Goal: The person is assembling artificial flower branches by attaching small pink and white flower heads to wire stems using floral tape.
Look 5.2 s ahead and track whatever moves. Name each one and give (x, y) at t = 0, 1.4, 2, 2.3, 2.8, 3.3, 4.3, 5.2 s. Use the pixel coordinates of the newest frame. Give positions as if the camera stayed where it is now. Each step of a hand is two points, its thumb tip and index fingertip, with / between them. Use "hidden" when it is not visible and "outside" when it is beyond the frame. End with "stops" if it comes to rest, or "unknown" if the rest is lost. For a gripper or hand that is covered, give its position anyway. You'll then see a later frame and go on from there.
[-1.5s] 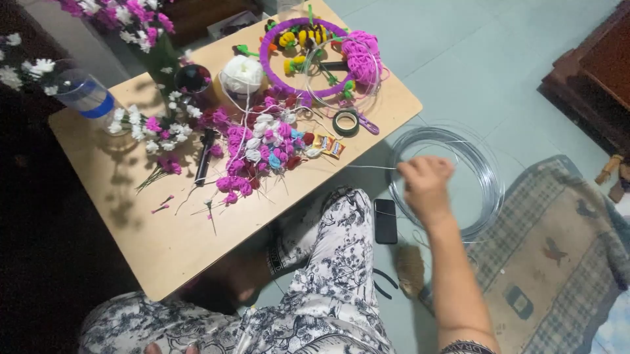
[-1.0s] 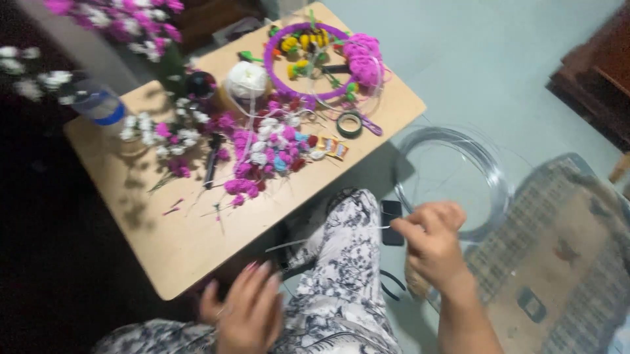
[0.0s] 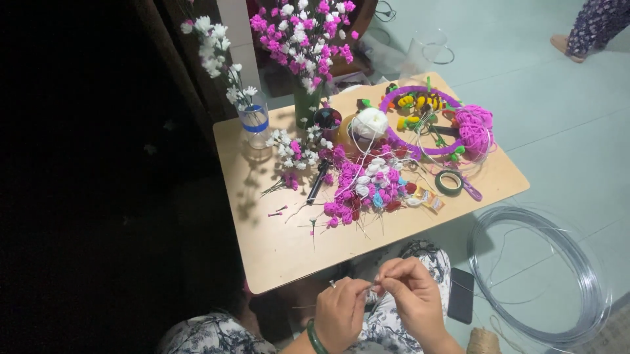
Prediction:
thin wire stem: (343, 296) (232, 225) (274, 210) (305, 232) (311, 233) (312, 235) (286, 255) (272, 269)
pink flower sprig: (295, 150) (292, 139) (332, 124) (316, 180) (313, 182) (310, 185) (270, 173) (249, 180)
left hand: (364, 295)/(367, 285) (232, 233)/(232, 223) (275, 228)/(277, 213) (306, 232)/(310, 212) (308, 230)/(313, 215) (310, 230)/(314, 218) (279, 204)/(280, 199) (259, 212)/(261, 206)
right hand: (387, 282)/(391, 279) (292, 144)/(297, 137) (340, 121)/(338, 110) (332, 172)/(333, 174) (322, 174)/(319, 176) (317, 176)/(315, 176) (330, 218)/(322, 209) (345, 271)/(342, 268)

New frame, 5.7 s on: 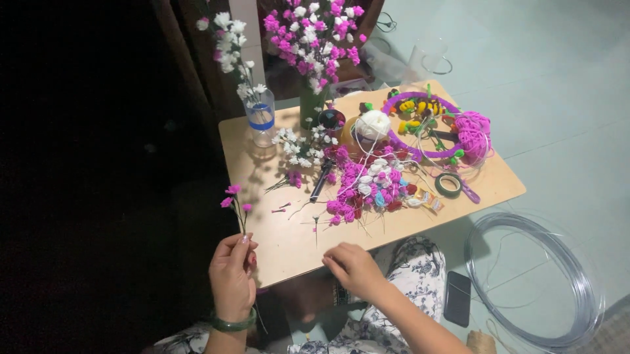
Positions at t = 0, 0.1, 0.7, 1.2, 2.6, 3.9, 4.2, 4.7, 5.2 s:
thin wire stem: (253, 290) (251, 293) (259, 283) (276, 276) (313, 264) (269, 246) (268, 248) (284, 252) hidden
pink flower sprig: (238, 206) (235, 209) (256, 213) (281, 208) (322, 195) (214, 164) (221, 165) (260, 172) (356, 219)
green floral tape roll: (449, 184) (449, 184) (449, 184) (449, 184) (449, 184) (449, 184) (449, 184) (451, 196) (433, 243)
tiny pink bud on a short stem: (279, 210) (279, 210) (292, 222) (304, 232) (324, 229) (237, 188) (242, 191) (295, 211) hidden
left hand: (245, 241)/(247, 236) (243, 243)/(246, 238) (256, 247)/(260, 243) (279, 243)/(283, 237) (315, 232)/(320, 227) (240, 205)/(241, 199) (242, 207)/(240, 204) (274, 215)/(278, 211) (354, 243)/(361, 234)
right hand: (327, 261)/(327, 260) (317, 247)/(316, 243) (284, 214)/(283, 211) (313, 233)/(307, 229) (420, 244)/(433, 221) (421, 256)/(425, 254) (452, 214)/(452, 203) (447, 211)/(448, 204) (439, 246)/(426, 244)

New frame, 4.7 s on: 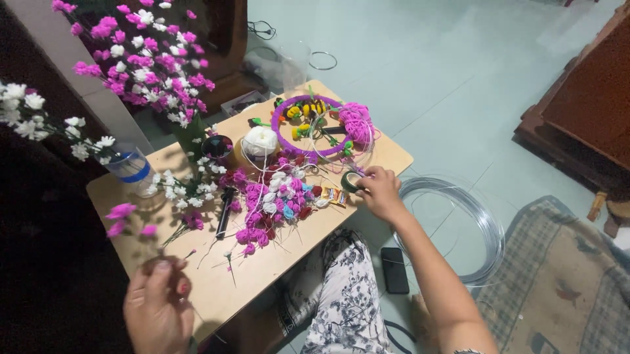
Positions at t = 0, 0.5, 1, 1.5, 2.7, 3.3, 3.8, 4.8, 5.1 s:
thin wire stem: (189, 303) hidden hidden hidden (284, 274) (274, 278) (273, 281) (269, 285) (270, 285)
pink flower sprig: (132, 227) (260, 239) (254, 247) (201, 238) (277, 226) (278, 227) (265, 220) stops
green floral tape roll: (352, 181) (314, 248) (316, 246) (381, 234) (354, 183) stops
left hand: (166, 267)/(168, 262) (265, 263)/(268, 252) (258, 275)/(260, 273) (215, 276)/(221, 267) (275, 257)/(278, 256) (270, 254)/(275, 254) (260, 243)/(266, 240) (269, 245)/(275, 243) (270, 246)/(276, 243)
right hand: (358, 193)/(357, 186) (337, 240)/(327, 241) (316, 237)/(314, 244) (377, 238)/(368, 234) (282, 260)/(260, 247) (285, 262)/(286, 262) (293, 244)/(287, 242) (285, 230)/(281, 228) (283, 233)/(278, 233)

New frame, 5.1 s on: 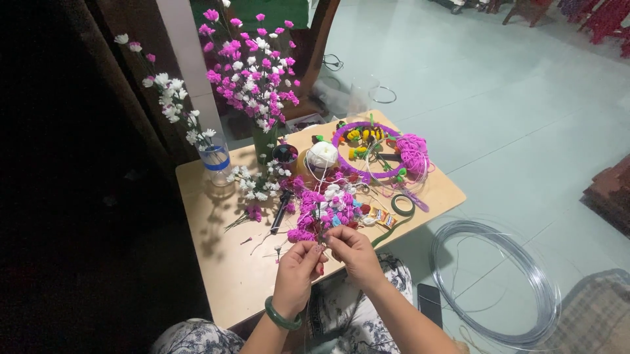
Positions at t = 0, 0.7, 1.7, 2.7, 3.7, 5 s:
right hand: (331, 240)/(326, 239) (331, 239)/(327, 236) (331, 244)/(330, 244) (332, 250)/(335, 250) (326, 247)/(325, 251) (326, 243)/(331, 241)

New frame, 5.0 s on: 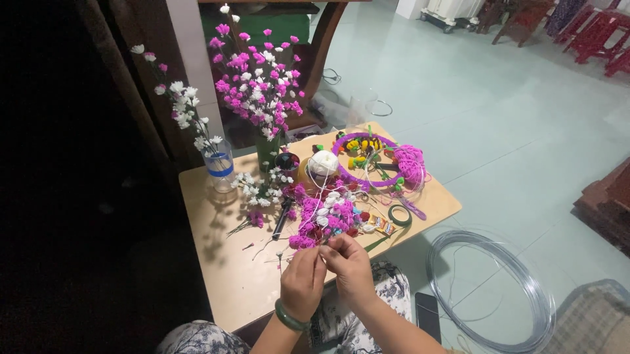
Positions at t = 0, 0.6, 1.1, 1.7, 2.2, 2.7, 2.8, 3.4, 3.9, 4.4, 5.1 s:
pink flower sprig: (327, 228) (334, 239) (331, 228) (334, 231) (339, 231) (336, 227) (337, 227) (338, 230) (324, 225) (336, 220) (324, 219)
left hand: (322, 259)/(320, 247) (319, 268)/(320, 267) (324, 261)/(320, 250) (320, 266)/(324, 259) (319, 265)/(322, 265) (327, 266)/(326, 255) (325, 265)/(327, 254) (324, 261)/(330, 263) (316, 262)/(319, 256) (320, 263)/(318, 253) (303, 259)/(306, 250)
right hand: (325, 251)/(330, 249) (331, 267)/(336, 262) (326, 252)/(327, 250) (328, 257)/(334, 257) (331, 257)/(322, 249) (327, 256)/(334, 255) (328, 255)/(334, 246) (328, 257)/(335, 257) (322, 254)/(327, 247) (320, 253)/(329, 253) (314, 249)/(314, 238)

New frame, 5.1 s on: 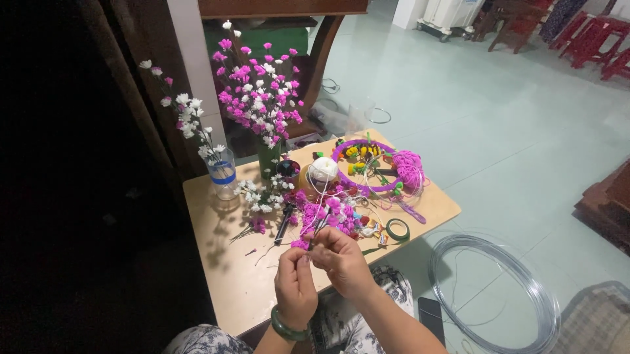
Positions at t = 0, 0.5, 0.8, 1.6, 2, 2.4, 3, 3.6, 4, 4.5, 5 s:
thin wire stem: hidden hidden hidden (314, 274) (310, 277) (306, 281) (312, 278) (317, 275) (314, 276) (312, 277) (314, 287)
pink flower sprig: (324, 222) (314, 226) (291, 245) (295, 242) (298, 246) (291, 232) (303, 242) (289, 230) (280, 234) (284, 227) (281, 219)
right hand: (315, 252)/(315, 241) (310, 253)/(311, 252) (303, 259)/(308, 262) (308, 266)/(307, 260) (308, 265)/(311, 267) (308, 262)/(308, 265) (306, 261)/(310, 263) (311, 265)/(314, 266) (306, 262)/(311, 268) (310, 262)/(311, 264) (311, 269)/(312, 269)

